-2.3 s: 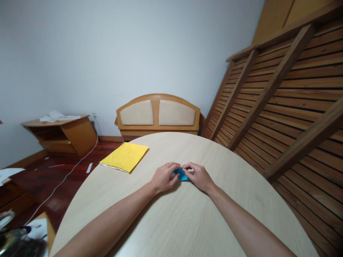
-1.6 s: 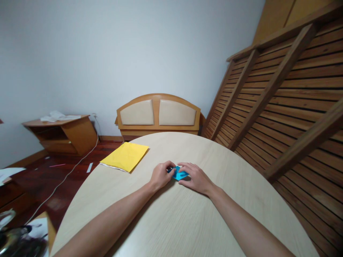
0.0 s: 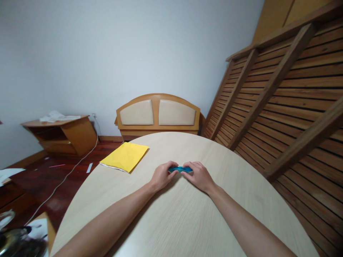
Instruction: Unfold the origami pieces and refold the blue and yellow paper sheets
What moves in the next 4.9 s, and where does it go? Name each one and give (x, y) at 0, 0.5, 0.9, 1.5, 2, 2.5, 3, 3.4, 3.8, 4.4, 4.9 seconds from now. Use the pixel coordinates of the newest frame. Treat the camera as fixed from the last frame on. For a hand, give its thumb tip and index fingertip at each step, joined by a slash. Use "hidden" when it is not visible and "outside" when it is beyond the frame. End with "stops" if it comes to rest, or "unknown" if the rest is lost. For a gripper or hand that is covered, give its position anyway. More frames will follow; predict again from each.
left hand: (177, 172)/(179, 168) (177, 172)/(179, 170) (176, 174)/(178, 171) (175, 174)/(177, 171) (177, 176)/(178, 174) (176, 176)/(177, 173) (177, 175)/(178, 171) (176, 175)/(180, 169) (175, 174)/(179, 174) (177, 173)/(179, 172) (177, 176)/(182, 175)

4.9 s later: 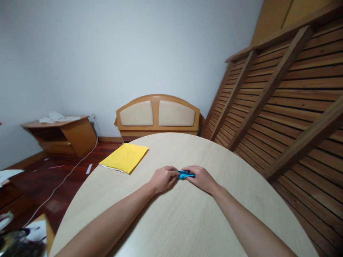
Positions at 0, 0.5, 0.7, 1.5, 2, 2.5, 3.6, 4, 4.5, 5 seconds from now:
blue origami boat: (184, 175) (183, 172) (183, 172) (190, 158) (213, 151) (216, 153) stops
yellow paper sheet: (125, 157) (125, 157) (125, 157) (125, 157) (125, 157) (125, 157) (123, 157) (122, 156) (144, 156) (153, 158)
left hand: (177, 176)/(182, 175) (177, 175)/(179, 170) (176, 175)/(178, 170) (173, 170)/(171, 158) (174, 173)/(173, 162) (174, 173)/(173, 163) (148, 159)/(147, 157) (148, 158)/(145, 155) (163, 164)/(168, 159) (168, 165)/(166, 167)
right hand: (186, 176)/(181, 172) (186, 176)/(181, 168) (186, 176)/(181, 169) (199, 163)/(195, 163) (221, 157)/(217, 153) (220, 159)/(218, 154) (191, 171)/(190, 165) stops

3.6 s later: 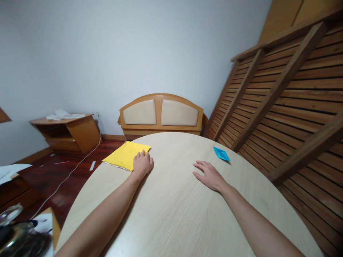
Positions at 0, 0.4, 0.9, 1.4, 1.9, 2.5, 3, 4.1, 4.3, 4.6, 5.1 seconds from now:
yellow paper sheet: (127, 155) (126, 154) (148, 155) (156, 157) (189, 178) (185, 187) (183, 185) (180, 174) (179, 173) (183, 173) (180, 169)
left hand: (151, 158)/(150, 155) (151, 157)/(148, 154) (166, 163)/(171, 159) (171, 164)/(169, 166) (192, 196)/(198, 192) (179, 176)/(179, 167) (179, 175)/(179, 165) (176, 171)/(174, 161) (171, 167)/(169, 158) (179, 176)/(181, 167) (173, 170)/(171, 161)
right hand: (194, 172)/(193, 165) (194, 172)/(193, 165) (194, 172)/(193, 165) (195, 170)/(194, 165) (199, 159)/(196, 159) (182, 176)/(181, 167) (180, 174)/(181, 165) (177, 177)/(179, 165) (178, 178)/(182, 165) (180, 180)/(183, 165) (189, 176)/(188, 166)

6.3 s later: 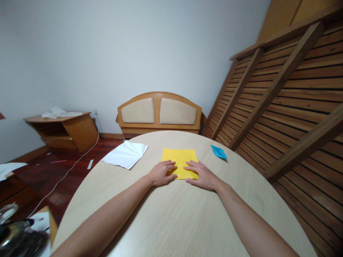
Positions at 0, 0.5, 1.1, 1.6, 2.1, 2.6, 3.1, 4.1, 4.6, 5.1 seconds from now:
yellow paper sheet: (180, 163) (183, 161) (184, 160) (184, 159) (184, 165) (187, 169) (183, 172) (184, 169) (180, 169) (181, 167)
left hand: (177, 177)/(178, 167) (171, 173)/(175, 171) (168, 162)/(169, 163) (167, 162)/(165, 151) (172, 167)/(174, 160) (178, 174)/(183, 167) (177, 174)/(177, 164) (180, 174)/(179, 163) (168, 166)/(165, 158) (180, 177)/(182, 168)
right hand: (186, 181)/(183, 168) (190, 174)/(188, 167) (196, 166)/(194, 160) (199, 161)/(197, 159) (197, 163)/(196, 156) (179, 168)/(176, 159) (186, 169)/(189, 160) (181, 169)/(180, 161) (187, 169)/(190, 159) (188, 168)/(187, 161)

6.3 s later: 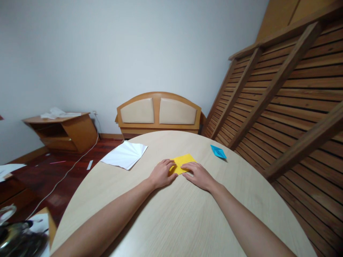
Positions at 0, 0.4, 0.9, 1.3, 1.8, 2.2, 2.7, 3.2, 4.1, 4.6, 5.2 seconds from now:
yellow paper sheet: (180, 164) (180, 164) (179, 164) (179, 164) (179, 164) (182, 163) (182, 161) (182, 163) (182, 172) (182, 171) (181, 174)
left hand: (177, 174)/(177, 166) (178, 176)/(176, 166) (178, 174)/(175, 165) (177, 177)/(176, 166) (180, 176)/(176, 168) (177, 179)/(177, 169) (172, 168)/(173, 161) (174, 170)/(174, 158) (178, 175)/(181, 168) (178, 177)/(179, 166) (179, 183)/(180, 169)
right hand: (183, 173)/(180, 168) (183, 173)/(180, 168) (181, 172)/(179, 169) (183, 171)/(181, 169) (184, 171)/(181, 171) (190, 168)/(186, 167) (190, 165)/(187, 165) (189, 166)/(188, 157) (182, 176)/(180, 164) (185, 169)/(186, 159) (186, 169)/(185, 160)

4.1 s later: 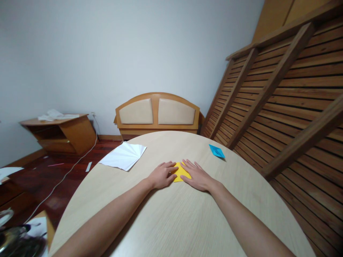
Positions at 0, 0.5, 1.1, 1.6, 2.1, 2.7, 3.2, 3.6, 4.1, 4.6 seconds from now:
yellow paper sheet: (181, 172) (181, 171) (180, 174) (179, 172) (179, 171) (176, 178) (181, 183) (183, 183) (183, 177) (182, 180)
left hand: (176, 176)/(180, 168) (177, 177)/(177, 166) (178, 183)/(179, 169) (178, 180)/(175, 168) (178, 179)/(175, 167) (173, 165)/(173, 161) (178, 171)/(176, 173) (177, 170)/(176, 173) (174, 165)/(174, 168) (175, 167)/(175, 169)
right hand: (181, 176)/(179, 164) (184, 169)/(184, 159) (185, 169)/(184, 160) (186, 167)/(188, 168) (186, 164)/(187, 166) (180, 168)/(179, 163) (179, 170)/(178, 164) (181, 168)/(181, 161) (186, 162)/(185, 158) (181, 165)/(180, 166)

